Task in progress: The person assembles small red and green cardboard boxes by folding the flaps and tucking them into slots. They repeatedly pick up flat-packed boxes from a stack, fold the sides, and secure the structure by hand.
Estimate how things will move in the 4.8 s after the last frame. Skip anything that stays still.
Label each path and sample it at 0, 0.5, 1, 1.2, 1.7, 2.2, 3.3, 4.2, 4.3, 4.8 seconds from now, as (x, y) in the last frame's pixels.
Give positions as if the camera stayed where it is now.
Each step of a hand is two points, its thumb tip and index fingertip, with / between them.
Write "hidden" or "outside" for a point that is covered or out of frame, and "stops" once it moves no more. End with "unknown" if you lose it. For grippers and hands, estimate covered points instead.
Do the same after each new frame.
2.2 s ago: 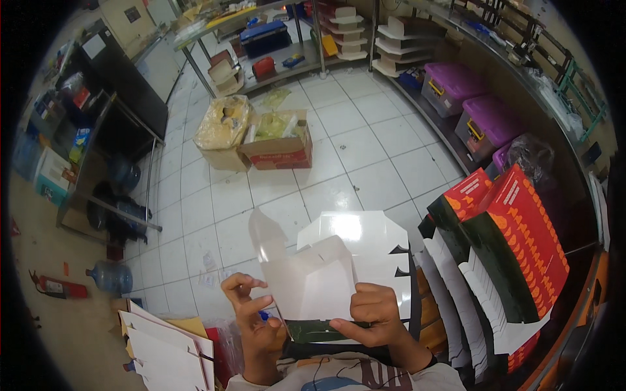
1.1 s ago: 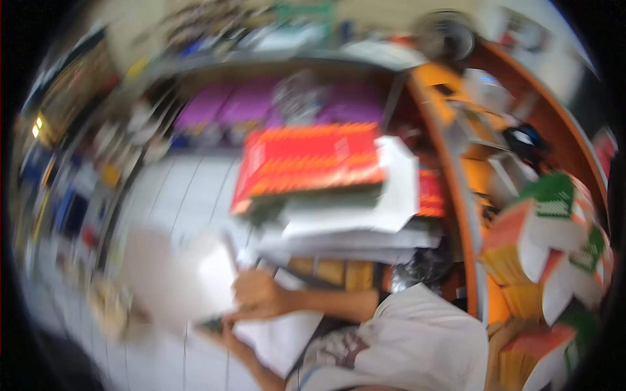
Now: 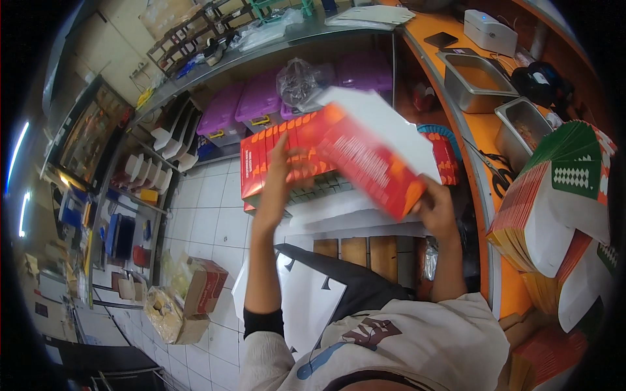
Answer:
red and green cardboard box: (372, 161) (401, 147) (387, 143) (386, 145) (386, 143) (375, 140) stops
red and green cardboard box: (298, 298) (298, 298) (298, 298) (298, 298) (298, 298) (298, 298) (284, 301) (205, 342) (212, 342) (199, 316)
left hand: (278, 154)/(296, 140) (367, 144)/(358, 119) (368, 146)/(355, 120) (370, 147)/(356, 121) (373, 147)/(357, 121) (357, 145)/(342, 112) (325, 329)/(300, 321) (199, 361)/(201, 346) (200, 356)/(202, 343) (207, 329)/(209, 316)
right hand: (406, 208)/(404, 187) (408, 169)/(410, 167) (378, 164)/(389, 159) (376, 165)/(383, 159) (381, 184)/(386, 184) (406, 165)/(410, 166) (310, 299)/(302, 293) (244, 338)/(231, 350) (242, 338)/(228, 348) (226, 331)/(208, 324)

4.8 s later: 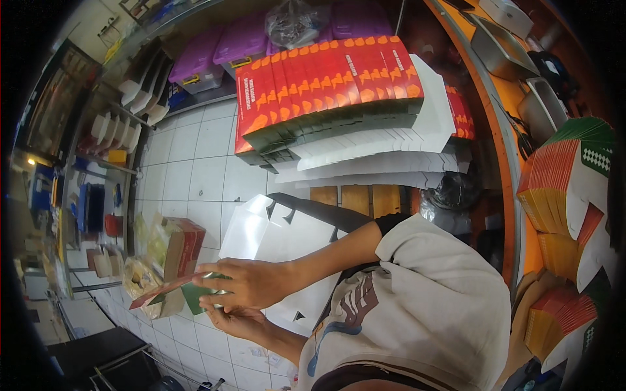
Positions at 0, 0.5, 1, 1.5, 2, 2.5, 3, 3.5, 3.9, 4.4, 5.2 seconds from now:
red and green cardboard box: (191, 290) (218, 298) (212, 299) (219, 284) (195, 295) (179, 313) (180, 319) (194, 284) (213, 271) (210, 278) (237, 265)
left hand: (201, 305)/(200, 287) (189, 326)/(192, 306) (207, 317)/(215, 315) (218, 294)/(228, 298) (192, 306)/(193, 293) (186, 321)/(186, 299) (192, 322)/(192, 289) (210, 292)/(207, 272) (185, 307)/(188, 283) (212, 269)/(222, 270) (260, 266)/(266, 274)
right hand: (225, 305)/(203, 300) (256, 294)/(257, 292) (240, 307)/(241, 304) (246, 278)/(251, 282) (221, 308)/(218, 307) (219, 309)/(221, 310) (233, 312)/(235, 306) (249, 270)/(242, 281) (264, 249)/(259, 261) (242, 269)/(246, 273) (262, 244)/(243, 234)

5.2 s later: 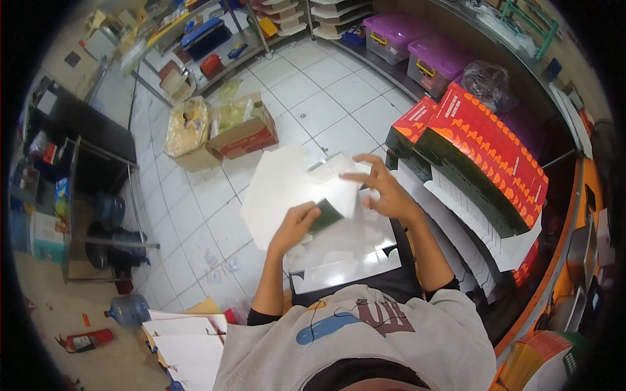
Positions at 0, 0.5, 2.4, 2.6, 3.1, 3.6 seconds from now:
red and green cardboard box: (298, 191) (300, 192) (330, 200) (329, 200) (345, 199) (363, 211)
left hand: (319, 210)/(314, 221) (327, 212)/(330, 195) (328, 232)/(317, 226) (325, 239)/(322, 228) (340, 254)/(331, 228) (286, 272)/(286, 208)
right hand: (354, 200)/(345, 179) (344, 210)/(350, 202) (345, 226)/(360, 234) (344, 228)/(358, 238) (330, 244)/(344, 246) (394, 278)/(402, 223)

